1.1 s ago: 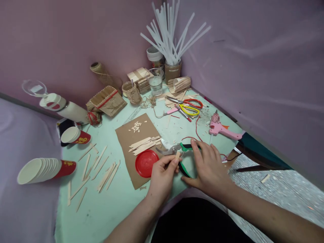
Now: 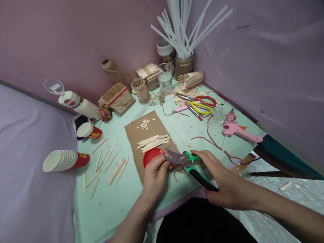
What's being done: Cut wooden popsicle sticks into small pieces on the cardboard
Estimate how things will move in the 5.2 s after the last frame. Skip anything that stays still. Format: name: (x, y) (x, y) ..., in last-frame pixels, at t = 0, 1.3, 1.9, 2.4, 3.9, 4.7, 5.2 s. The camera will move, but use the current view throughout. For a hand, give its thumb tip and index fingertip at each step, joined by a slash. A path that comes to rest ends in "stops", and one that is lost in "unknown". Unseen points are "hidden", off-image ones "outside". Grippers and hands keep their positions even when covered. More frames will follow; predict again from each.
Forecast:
green-handled pruning shears: (186, 161) (187, 164) (196, 167) (200, 170) (202, 160) (190, 169) (192, 171)
pointed wooden popsicle stick: (168, 155) (169, 158) (176, 155) (187, 167) (177, 158) (172, 158) (174, 160)
left hand: (170, 159)/(175, 166) (172, 162)/(179, 167) (181, 164)/(189, 170) (185, 165)/(190, 173) (174, 155)/(178, 157) (172, 160)/(178, 163) (175, 163)/(181, 170)
right hand: (206, 187)/(191, 152) (207, 193)/(190, 157) (216, 202)/(199, 162) (221, 208)/(203, 180) (211, 189)/(193, 159) (203, 188)/(190, 160) (209, 193)/(191, 166)

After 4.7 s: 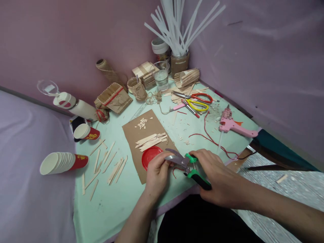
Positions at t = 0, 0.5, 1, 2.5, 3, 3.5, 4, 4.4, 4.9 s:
green-handled pruning shears: (188, 165) (190, 168) (195, 169) (175, 110) (173, 112) (170, 117) (169, 118) (170, 116) (166, 117)
pointed wooden popsicle stick: (170, 156) (172, 158) (178, 160) (131, 145) (95, 172) (98, 188) (108, 177) (107, 175) (97, 172)
wooden popsicle stick: hidden hidden hidden hidden hidden hidden hidden (115, 169) (112, 160)
left hand: (170, 157)/(176, 160) (173, 160)/(179, 167) (178, 161)/(183, 167) (129, 138)/(130, 138) (92, 164)/(91, 164) (92, 180)/(90, 178) (115, 176)/(115, 176) (111, 176)/(114, 176) (113, 165)/(114, 166)
right hand: (201, 183)/(187, 157) (207, 188)/(189, 162) (209, 188)/(201, 176) (170, 123)/(170, 115) (171, 124)/(170, 118) (171, 126)/(165, 120) (169, 126)/(163, 121) (170, 127)/(165, 119) (161, 136)/(159, 124)

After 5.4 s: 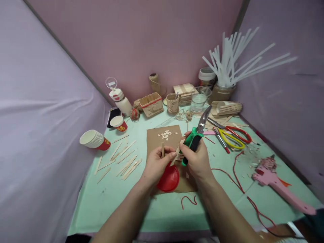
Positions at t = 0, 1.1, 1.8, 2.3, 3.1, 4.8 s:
green-handled pruning shears: (197, 133) (200, 135) (211, 135) (205, 135) (203, 137) hidden
pointed wooden popsicle stick: (163, 150) (169, 148) (181, 142) (184, 151) (182, 148) (179, 158)
wooden popsicle stick: (175, 158) (176, 161) (183, 154) (185, 150) (182, 149) (180, 159)
left hand: (177, 151)/(174, 153) (171, 147)/(170, 140) (184, 147)/(184, 154) (185, 151)/(184, 162) (180, 152)/(181, 158) (181, 155)/(185, 159)
right hand: (179, 143)/(186, 135) (181, 146)/(187, 138) (189, 142)/(196, 136) (185, 143)/(192, 134) (184, 149)/(190, 135) unknown

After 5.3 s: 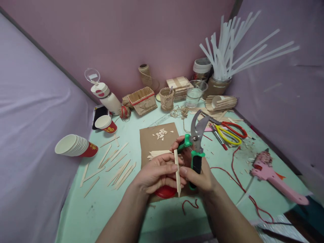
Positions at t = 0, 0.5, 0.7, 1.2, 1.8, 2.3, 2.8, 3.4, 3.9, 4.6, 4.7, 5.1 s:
green-handled pruning shears: (195, 143) (199, 141) (202, 143) (190, 153) (180, 158) (179, 158) (190, 141) (193, 140) (198, 149) (204, 150) stops
pointed wooden popsicle stick: (178, 173) (176, 162) (165, 149) (171, 166) (167, 170) (168, 170) (154, 147) (158, 148) (165, 151) (176, 155) (175, 155) (184, 182)
wooden popsicle stick: (178, 173) (176, 162) (165, 149) (171, 166) (167, 170) (168, 170) (154, 147) (158, 148) (165, 151) (176, 155) (175, 155) (184, 182)
left hand: (178, 166)/(180, 163) (180, 163)/(180, 158) (170, 153)/(170, 150) (177, 162)/(175, 157) (172, 164)/(171, 161) (172, 164)/(171, 160) (160, 145)/(157, 144) (162, 146)/(160, 144) (169, 150)/(168, 146) (176, 161)/(182, 159) (177, 161)/(183, 158) (186, 172)/(186, 172)
right hand: (181, 165)/(179, 142) (184, 161)/(185, 138) (184, 160)/(185, 138) (179, 171)/(176, 143) (176, 174)/(170, 148) (175, 173)/(170, 147) (179, 155)/(184, 136) (184, 153)/(191, 136) (194, 156)/(205, 146) (177, 153)/(178, 159) (178, 153)/(179, 160) (179, 161)/(186, 168)

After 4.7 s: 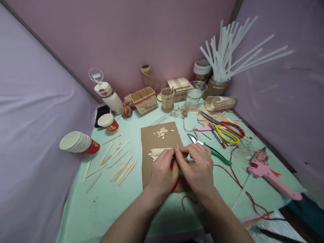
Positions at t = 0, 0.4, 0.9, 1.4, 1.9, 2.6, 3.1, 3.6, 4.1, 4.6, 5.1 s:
green-handled pruning shears: (202, 145) (202, 145) (202, 145) (202, 145) (202, 145) (200, 146) (204, 144) (208, 163) (209, 174) (211, 177) (213, 179)
pointed wooden popsicle stick: (176, 151) (184, 176) (168, 150) (174, 145) (187, 166) (175, 154) (175, 153) (179, 161) (185, 160) stops
wooden popsicle stick: (176, 151) (183, 176) (167, 150) (174, 145) (187, 166) (175, 154) (175, 153) (178, 161) (183, 160) stops
left hand: (178, 157)/(183, 155) (186, 167)/(186, 167) (170, 146)/(170, 152) (166, 147)/(163, 138) (187, 165)/(190, 167) (177, 154)/(180, 155) (177, 154)/(180, 154) (182, 159)/(185, 162) (184, 162)/(190, 163) (184, 162)/(191, 163) (182, 163)/(194, 165)
right hand: (178, 149)/(180, 156) (180, 157)/(186, 164) (179, 151)/(178, 153) (185, 152)/(185, 157) (193, 164)/(196, 172) (191, 163)/(209, 143) (202, 160)/(212, 143) (212, 184)/(202, 160) (213, 190)/(204, 162) (215, 194)/(205, 165) (214, 197)/(204, 166)

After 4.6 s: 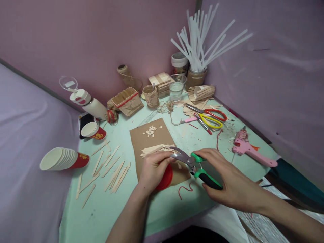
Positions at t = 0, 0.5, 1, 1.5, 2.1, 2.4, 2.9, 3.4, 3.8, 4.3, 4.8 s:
green-handled pruning shears: (195, 165) (196, 167) (199, 170) (214, 186) (233, 180) (223, 159) (194, 118) (188, 120) (188, 122) (185, 129) (182, 131)
pointed wooden popsicle stick: (173, 155) (173, 157) (174, 159) (190, 175) (204, 177) (188, 166) (150, 146) (147, 148) (119, 144) (88, 178) (98, 174)
wooden popsicle stick: (173, 155) (172, 157) (173, 159) (188, 176) (201, 178) (186, 166) (152, 146) (156, 146) stops
left hand: (172, 157)/(179, 156) (171, 157)/(182, 157) (175, 161)/(185, 161) (192, 178)/(194, 185) (206, 181)/(208, 184) (188, 167)/(191, 170) (148, 148)/(153, 146) (147, 148)/(152, 146) (120, 145)/(122, 141) (89, 176)/(91, 173) (102, 172)/(103, 173)
right hand: (204, 180)/(192, 155) (204, 183)/(191, 156) (209, 188)/(193, 161) (225, 210)/(206, 187) (231, 204)/(221, 188) (217, 179)/(206, 160) (186, 128)/(188, 118) (186, 131)/(185, 124) (191, 128)/(185, 125) (191, 131)/(183, 127) (192, 132)/(184, 128)

